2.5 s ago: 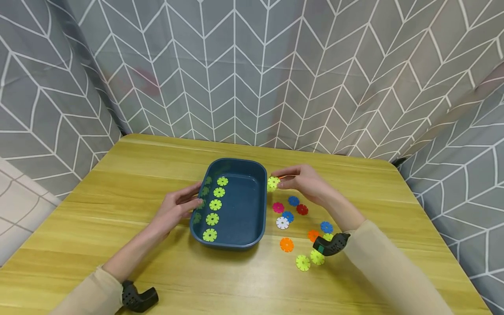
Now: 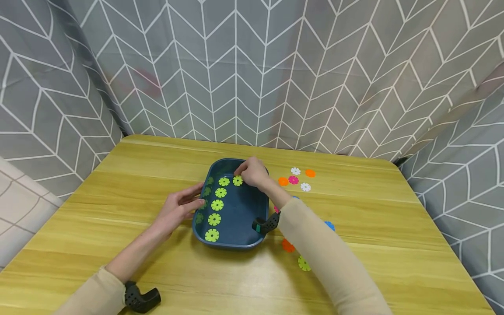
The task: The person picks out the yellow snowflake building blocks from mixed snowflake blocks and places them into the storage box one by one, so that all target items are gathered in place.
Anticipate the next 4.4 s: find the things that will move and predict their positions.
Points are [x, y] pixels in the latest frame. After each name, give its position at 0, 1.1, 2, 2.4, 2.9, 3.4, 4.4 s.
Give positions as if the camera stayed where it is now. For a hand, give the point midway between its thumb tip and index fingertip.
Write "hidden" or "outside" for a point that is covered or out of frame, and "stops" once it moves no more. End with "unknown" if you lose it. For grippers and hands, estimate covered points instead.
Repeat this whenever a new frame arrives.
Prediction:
right hand: [238, 175] [237, 173] [259, 168] [275, 179] [276, 183] [270, 186] [270, 187]

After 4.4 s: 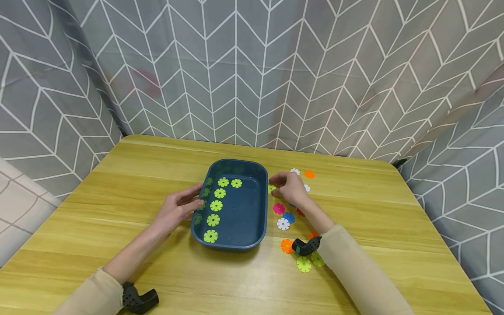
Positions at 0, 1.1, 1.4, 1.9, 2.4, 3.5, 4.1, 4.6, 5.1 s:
yellow snowflake block: [272, 189] [273, 189] [273, 190] [272, 189] [273, 185] [259, 174] [240, 180] [236, 184] [235, 187]
right hand: [269, 188] [271, 190] [272, 189] [273, 188] [275, 183] [260, 172] [241, 177] [235, 181] [233, 183]

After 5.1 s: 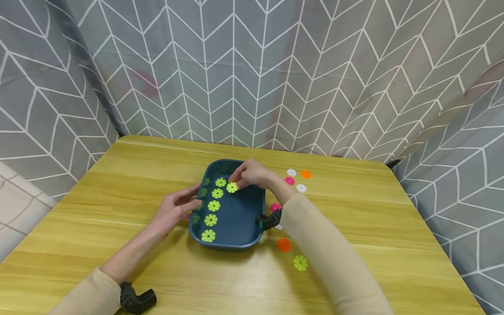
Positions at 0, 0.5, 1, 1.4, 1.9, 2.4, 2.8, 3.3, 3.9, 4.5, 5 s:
right hand: [231, 183] [229, 187] [229, 189] [228, 188] [226, 183] [239, 176] [262, 179] [284, 202] [314, 228] [321, 233] [319, 232]

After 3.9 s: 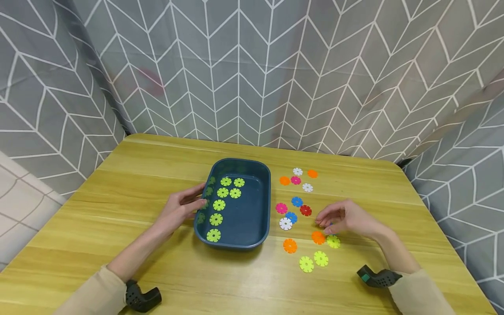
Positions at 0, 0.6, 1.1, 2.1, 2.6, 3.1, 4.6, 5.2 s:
yellow snowflake block: [333, 242] [333, 241] [329, 235] [326, 225] [325, 222] [324, 221] [313, 214] [297, 204]
right hand: [320, 229] [327, 234] [326, 233] [322, 227] [322, 224] [320, 224] [311, 217] [298, 205]

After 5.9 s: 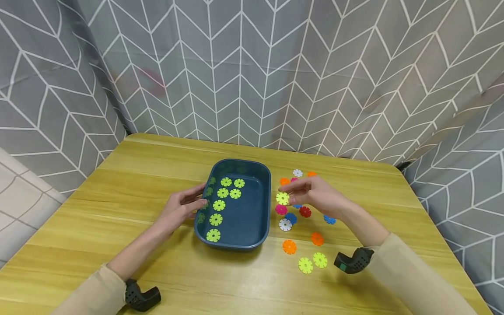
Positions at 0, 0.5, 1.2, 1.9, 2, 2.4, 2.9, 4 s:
yellow snowflake block: [283, 198] [264, 194] [241, 189] [231, 183] [228, 186] [229, 196] [232, 203] [234, 205]
right hand: [283, 196] [264, 191] [240, 185] [229, 180] [227, 182] [225, 189] [224, 194] [226, 196]

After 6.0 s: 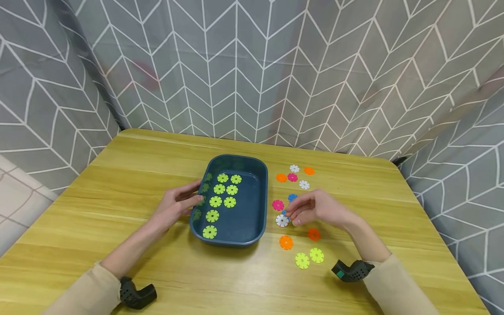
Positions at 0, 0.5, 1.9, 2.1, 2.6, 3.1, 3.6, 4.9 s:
yellow snowflake block: [302, 261] [302, 261] [299, 232] [300, 232] [301, 227] [300, 224] [302, 219] [287, 198]
right hand: [289, 219] [298, 240] [296, 235] [296, 235] [297, 232] [296, 228] [299, 222] [288, 197]

